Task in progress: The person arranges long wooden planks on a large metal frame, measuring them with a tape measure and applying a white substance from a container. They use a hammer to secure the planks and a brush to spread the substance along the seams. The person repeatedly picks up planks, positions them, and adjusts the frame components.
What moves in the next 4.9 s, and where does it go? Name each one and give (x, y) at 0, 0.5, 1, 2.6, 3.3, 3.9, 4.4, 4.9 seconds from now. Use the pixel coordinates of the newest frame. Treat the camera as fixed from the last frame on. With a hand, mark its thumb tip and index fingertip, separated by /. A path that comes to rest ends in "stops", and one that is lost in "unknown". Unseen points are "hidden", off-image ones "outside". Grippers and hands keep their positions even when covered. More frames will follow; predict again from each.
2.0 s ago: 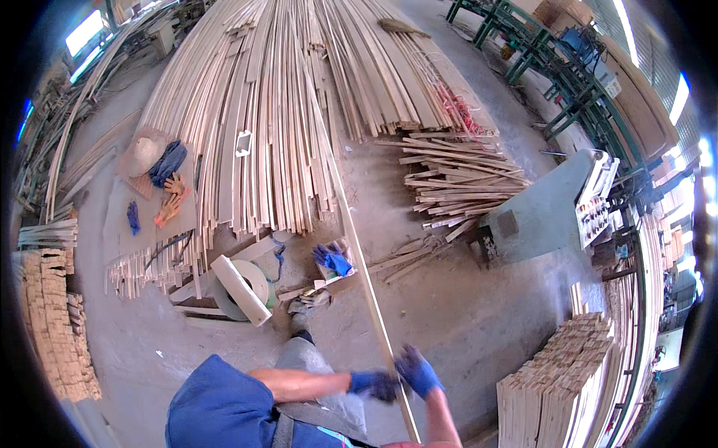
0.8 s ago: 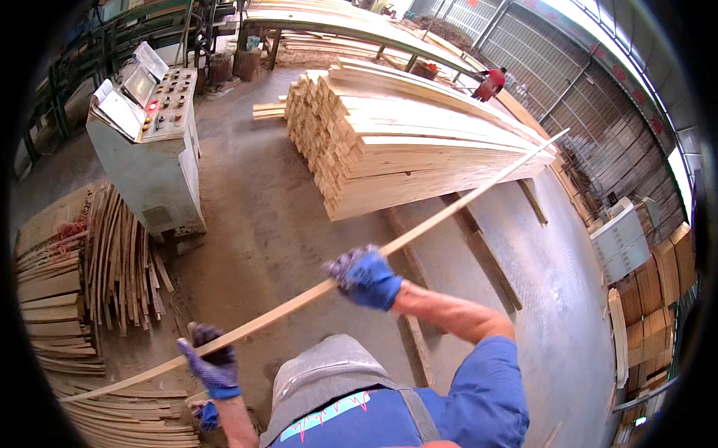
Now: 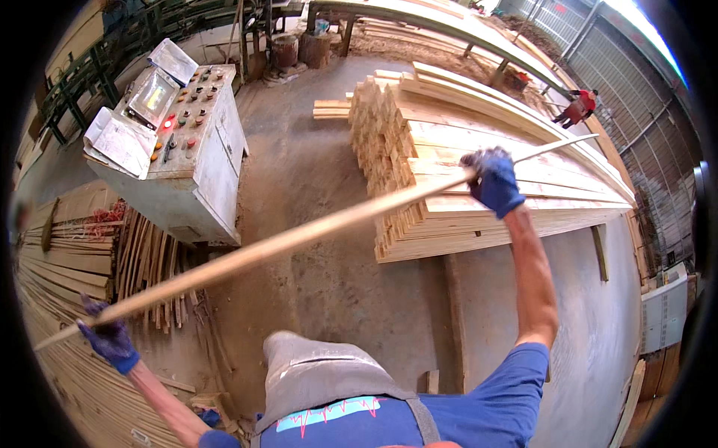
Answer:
long thin wooden strip: (325, 226) (300, 7) outside outside outside outside (483, 13) (480, 19)
left hand: (82, 322)/(84, 292) (74, 86)/(89, 65) outside outside outside outside (474, 10)/(474, 11) (471, 12)/(467, 13)
right hand: (471, 173)/(466, 163) (430, 31)/(432, 21) (387, 4)/outside (360, 6)/(361, 5) (438, 3)/(438, 5) (469, 23)/(471, 22) (479, 15)/(480, 12) (486, 25)/(485, 22)

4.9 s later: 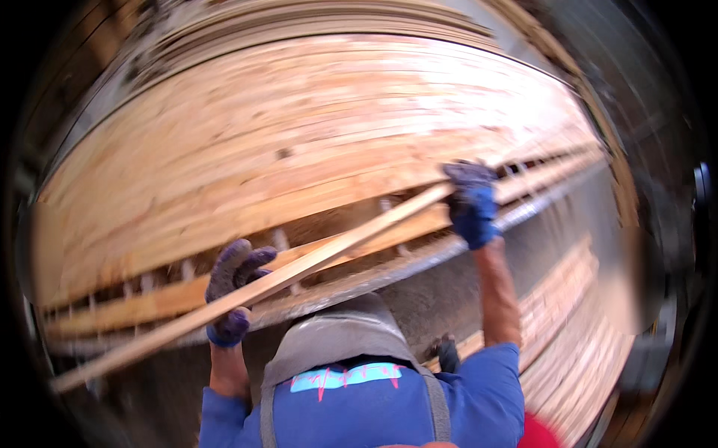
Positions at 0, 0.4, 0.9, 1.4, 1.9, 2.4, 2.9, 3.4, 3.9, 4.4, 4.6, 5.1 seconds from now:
long thin wooden strip: (387, 220) (326, 199) (329, 158) (328, 155) (321, 155) (349, 192) (367, 207) (400, 199) (417, 197) (326, 191) (329, 184) (382, 182)
left hand: (249, 316)/(245, 245) (284, 226)/(297, 213) (287, 154)/(301, 163) (303, 143)/(318, 154) (297, 145)/(309, 146) (299, 189)/(305, 176) (292, 192)/(303, 184) (286, 194)/(295, 185) (289, 199)/(298, 200) (304, 188)/(320, 201) (314, 188)/(325, 200) (249, 233)/(238, 215)
right hand: (446, 193)/(441, 169) (482, 157)/(473, 147) (467, 140)/(460, 133) (468, 132)/(465, 128) (472, 129)/(470, 122) (461, 156)/(460, 147) (458, 161)/(460, 154) (455, 162)/(457, 153) (454, 172)/(454, 162) (456, 158)/(453, 156) (446, 167)/(445, 159) (424, 173)/(420, 168)

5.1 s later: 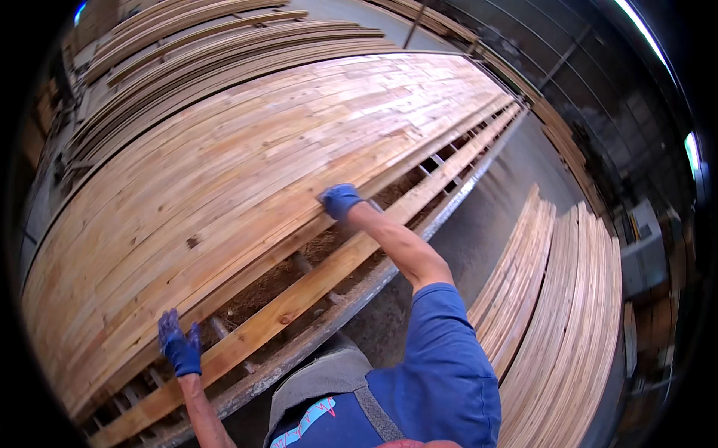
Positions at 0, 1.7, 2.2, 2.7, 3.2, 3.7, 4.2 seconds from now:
long thin wooden strip: (303, 221) (104, 345) stops
left hand: (187, 324)/(172, 312) outside/(199, 447) outside outside unknown
right hand: (328, 204)/(324, 201) (169, 376)/(159, 371) outside unknown

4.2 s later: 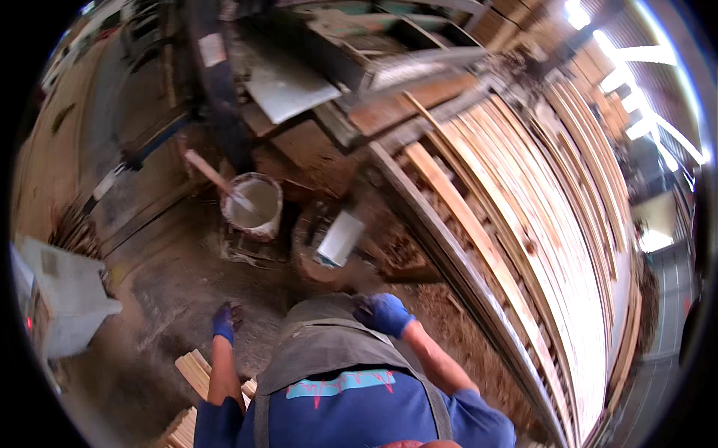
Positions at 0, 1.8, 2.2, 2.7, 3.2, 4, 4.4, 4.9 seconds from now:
long thin wooden strip: (553, 347) (550, 289) (546, 294) (544, 304) (523, 269) (513, 245) (565, 329) (541, 302)
left hand: (229, 301)/(238, 302) (270, 328)/(277, 330) (270, 322)/(277, 323) (269, 317)/(275, 320) (275, 326)/(280, 327) (281, 316)/(280, 313) (266, 302)/(273, 305) (290, 294)/(292, 300)
right hand: (359, 314)/(361, 307) (498, 215)/(502, 211) (499, 222)/(499, 220) (494, 233)/(494, 229) (497, 223)/(498, 225) (504, 234)/(512, 224) (531, 271)/(537, 272) (524, 258)/(534, 253)

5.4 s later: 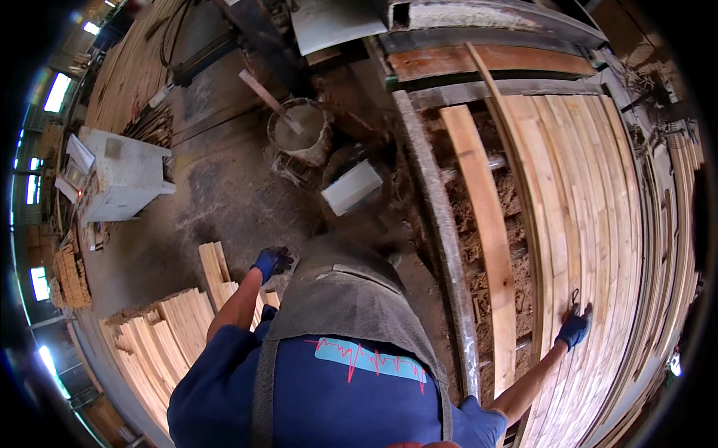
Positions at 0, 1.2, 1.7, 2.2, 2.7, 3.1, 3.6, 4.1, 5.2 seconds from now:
long thin wooden strip: (538, 386) (538, 386) (538, 386) (538, 386) (538, 386) (538, 386) (538, 386) (553, 296) (560, 289)
hand saw with wooden handle: hidden hidden (96, 115) (141, 149) (285, 78) (436, 106) (461, 100) (469, 70) (451, 70)
left hand: (284, 247)/(290, 252) (244, 170)/(249, 170) (194, 151)/(196, 142) (140, 150)/(141, 145) (232, 140)/(239, 127) (412, 144)/(406, 148) (493, 89)/(505, 80) (492, 94)/(493, 90) (493, 97)/(494, 92)
right hand: (577, 305)/(587, 304) (315, 232)/(318, 225) (304, 210)/(306, 204) (278, 195)/(282, 186) (238, 187)/(257, 161) (369, 159)/(394, 157) (402, 148)/(416, 149) (434, 104)/(433, 111) (413, 95)/(414, 102)

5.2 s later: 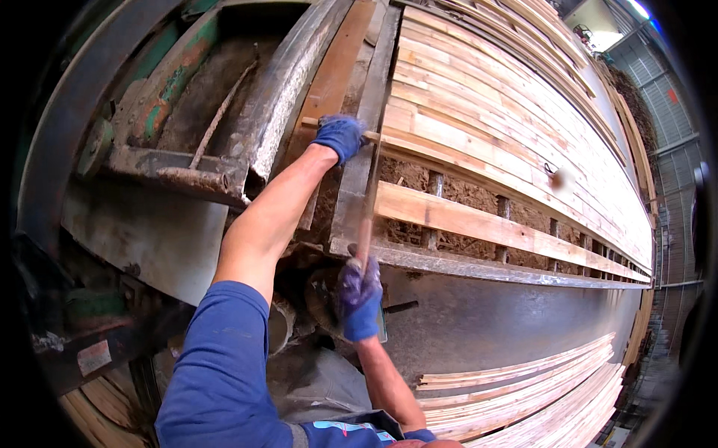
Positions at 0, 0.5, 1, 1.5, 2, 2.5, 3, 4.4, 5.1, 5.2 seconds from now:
long thin wooden strip: (567, 213) (569, 215) (567, 214) (563, 217) (565, 215) (576, 225) (565, 221) (556, 207) (571, 223) (571, 223)
hand saw with wooden handle: (372, 196) (382, 149) (380, 129) (371, 183) (385, 157) (395, 171) (399, 147) (378, 154) (507, 345) (501, 383)
short wooden offcut: hidden hidden hidden hidden hidden hidden hidden (340, 129) (352, 122) (372, 135)
left hand: (368, 138)/(361, 131) (368, 143)/(361, 137) (363, 143)/(362, 139) (367, 142)/(361, 135) (368, 136)/(362, 131) (366, 137)/(360, 135) (368, 138)/(362, 132) (368, 138)/(359, 133) (358, 125)/(352, 117) (378, 150)/(375, 146)
right hand: (361, 247)/(358, 244) (371, 220)/(365, 223) (373, 202)/(368, 202) (365, 246)/(360, 243) (376, 222)/(369, 224) (369, 236)/(375, 219) (367, 219)/(370, 215) (372, 235)/(369, 223) (465, 387)/(468, 379) (466, 407)/(461, 405)

